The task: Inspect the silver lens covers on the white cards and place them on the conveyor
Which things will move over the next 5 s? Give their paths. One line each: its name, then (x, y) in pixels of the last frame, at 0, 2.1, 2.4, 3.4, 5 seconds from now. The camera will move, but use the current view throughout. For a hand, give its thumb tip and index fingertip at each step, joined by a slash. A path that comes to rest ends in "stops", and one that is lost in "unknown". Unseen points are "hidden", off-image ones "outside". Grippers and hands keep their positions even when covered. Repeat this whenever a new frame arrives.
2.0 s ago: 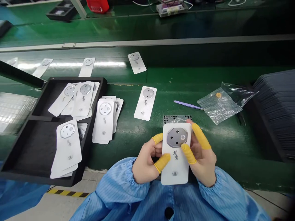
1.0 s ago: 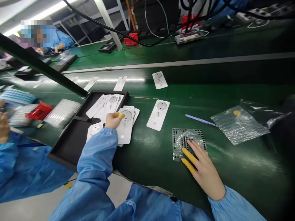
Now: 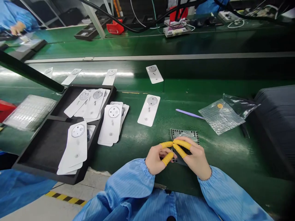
white card with silver lens cover: (154, 74) (167, 109) (183, 155) (177, 152) (178, 155)
left hand: (179, 157)/(177, 149) (178, 116)/(173, 105) (189, 173)/(188, 155) (183, 173)/(193, 155) (183, 169)/(180, 148)

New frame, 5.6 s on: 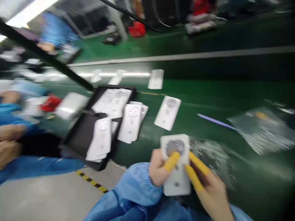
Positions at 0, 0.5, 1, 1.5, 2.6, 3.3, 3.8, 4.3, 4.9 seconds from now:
white card with silver lens cover: (176, 165) (175, 159) (175, 154) (184, 168) (177, 158) (193, 163) (194, 162) (140, 122) (145, 122)
clear sheet of black dot stickers: (211, 162) (213, 158) (215, 154) (206, 160) (209, 158) stops

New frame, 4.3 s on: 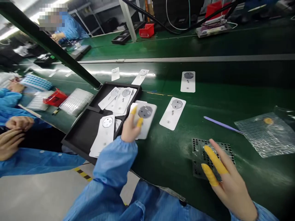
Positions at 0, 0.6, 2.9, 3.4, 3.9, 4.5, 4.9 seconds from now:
white card with silver lens cover: (188, 82) (188, 82) hidden (196, 154) (201, 159) (201, 160) (204, 162)
clear sheet of black dot stickers: (212, 160) (214, 159) hidden hidden (209, 150) stops
left hand: (146, 120)/(142, 109) (205, 167)/(200, 162) unknown
right hand: (205, 167)/(208, 148) (210, 174)/(206, 161) unknown

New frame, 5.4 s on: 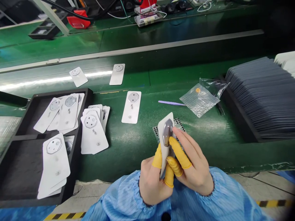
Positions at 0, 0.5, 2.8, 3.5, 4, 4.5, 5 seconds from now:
white card with silver lens cover: (165, 144) (141, 151) hidden hidden (152, 152) (148, 152) (149, 149)
left hand: (170, 164)/(170, 145) (140, 138)/(137, 135) unknown
right hand: (171, 160)/(171, 141) (163, 151)/(163, 134) unknown

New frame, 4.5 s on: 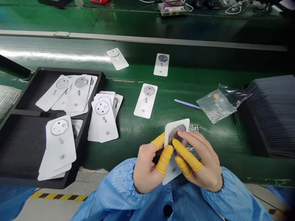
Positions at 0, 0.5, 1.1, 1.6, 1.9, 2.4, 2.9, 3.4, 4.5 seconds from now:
white card with silver lens cover: (175, 151) (173, 149) (180, 153) (178, 149) (168, 149) (170, 152) (169, 147) (106, 108) (110, 113)
left hand: (173, 151)/(180, 136) (171, 152)/(175, 147) (175, 154)/(183, 141) (170, 141)/(173, 130) (170, 136)/(171, 138) (170, 142)/(174, 144) (165, 137)/(165, 139) (101, 100)/(92, 92) (177, 140)/(180, 137)
right hand: (180, 156)/(175, 147) (175, 156)/(170, 141) (183, 156)/(177, 144) (184, 148)/(193, 130) (176, 146)/(185, 131) (178, 147)/(187, 130) (176, 145)/(182, 130) (185, 144)/(179, 137) (184, 142)/(180, 135)

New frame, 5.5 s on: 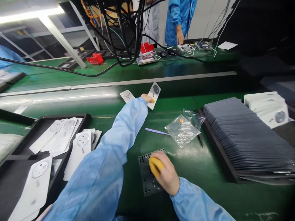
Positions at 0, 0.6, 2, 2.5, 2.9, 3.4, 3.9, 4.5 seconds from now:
white card with silver lens cover: (153, 95) (132, 177) (124, 175) (118, 178) (104, 178) (109, 178) (122, 184) (122, 184)
clear sheet of black dot stickers: (153, 172) (139, 169) (139, 169) (139, 169) (145, 171) (151, 168) stops
left hand: (156, 97)/(154, 97) (147, 190)/(148, 172) (136, 185)/(141, 165) (132, 169)/(134, 165) (114, 170)/(114, 164) (121, 166)/(122, 156) (138, 175)/(141, 171) (135, 175)/(140, 172)
right hand: (154, 164)/(149, 160) (151, 175)/(146, 168) (146, 169)/(151, 149) (139, 177)/(138, 166) (138, 184)/(139, 162) (151, 180)/(144, 172) (142, 176)/(134, 171) (143, 169)/(139, 164)

